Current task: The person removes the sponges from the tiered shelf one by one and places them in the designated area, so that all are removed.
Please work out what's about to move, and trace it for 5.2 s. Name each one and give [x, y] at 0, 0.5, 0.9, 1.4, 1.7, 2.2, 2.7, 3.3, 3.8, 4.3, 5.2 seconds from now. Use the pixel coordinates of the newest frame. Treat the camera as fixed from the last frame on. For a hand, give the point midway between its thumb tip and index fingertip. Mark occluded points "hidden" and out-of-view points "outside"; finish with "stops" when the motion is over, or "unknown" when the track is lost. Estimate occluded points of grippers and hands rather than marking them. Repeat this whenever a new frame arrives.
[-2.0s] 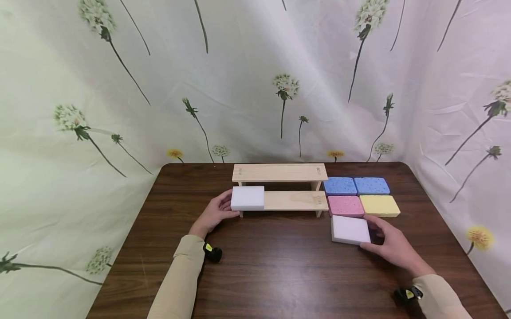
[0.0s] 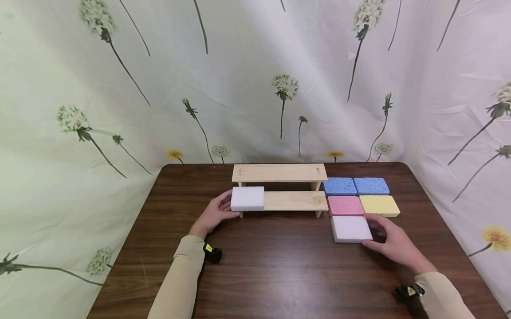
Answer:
right hand: [352, 228] [353, 220] [343, 214] [326, 211] [317, 210] [302, 205] [284, 203] [267, 201] [257, 198] [253, 198] [249, 197]

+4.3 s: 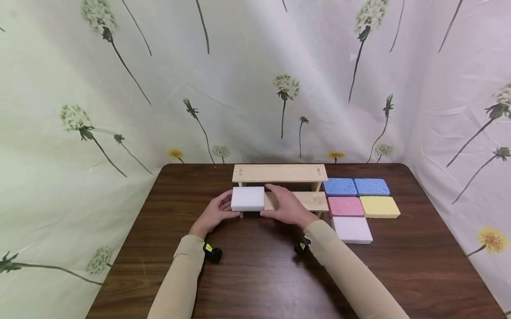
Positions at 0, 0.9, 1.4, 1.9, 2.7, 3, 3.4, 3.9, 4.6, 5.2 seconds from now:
white rectangular sponge: [248, 198] [248, 198] [248, 198] [250, 198] [260, 200] [262, 201] [267, 202] [274, 203] [286, 203] [297, 204]
right hand: [253, 198] [249, 197] [249, 198] [252, 197] [260, 198] [263, 200] [268, 200] [276, 202] [286, 203] [298, 205]

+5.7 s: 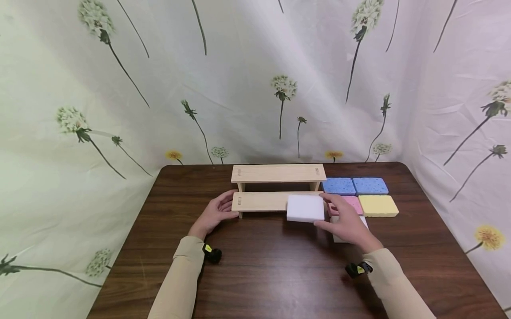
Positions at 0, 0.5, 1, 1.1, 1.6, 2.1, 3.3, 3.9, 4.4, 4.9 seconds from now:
white rectangular sponge: [306, 208] [319, 209] [331, 209] [333, 209] [346, 212] [359, 212] [387, 220] [396, 226] [394, 230] [391, 232]
right hand: [306, 208] [319, 210] [330, 210] [332, 211] [345, 212] [359, 213] [387, 218] [397, 223] [394, 229] [394, 231]

